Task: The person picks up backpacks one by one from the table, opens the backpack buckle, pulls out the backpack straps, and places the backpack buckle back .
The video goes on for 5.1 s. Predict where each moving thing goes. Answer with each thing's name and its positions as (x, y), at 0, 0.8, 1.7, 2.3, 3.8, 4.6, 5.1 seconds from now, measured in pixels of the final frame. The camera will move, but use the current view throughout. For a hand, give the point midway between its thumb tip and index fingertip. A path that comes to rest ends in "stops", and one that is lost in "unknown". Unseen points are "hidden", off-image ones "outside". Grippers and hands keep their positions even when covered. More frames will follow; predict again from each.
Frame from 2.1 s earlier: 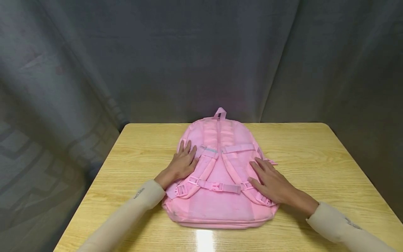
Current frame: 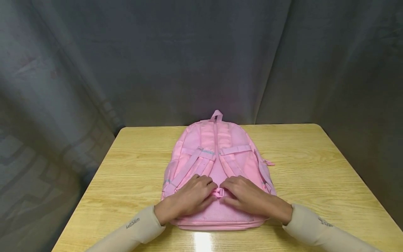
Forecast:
right hand: (223, 195) (223, 192) (224, 194) (223, 193) (228, 191) stops

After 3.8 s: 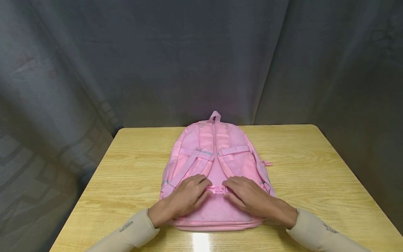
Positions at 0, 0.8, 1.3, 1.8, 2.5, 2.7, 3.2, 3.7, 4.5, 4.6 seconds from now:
left hand: (214, 192) (217, 194) (218, 197) (218, 199) (217, 185) (218, 182) (223, 186) stops

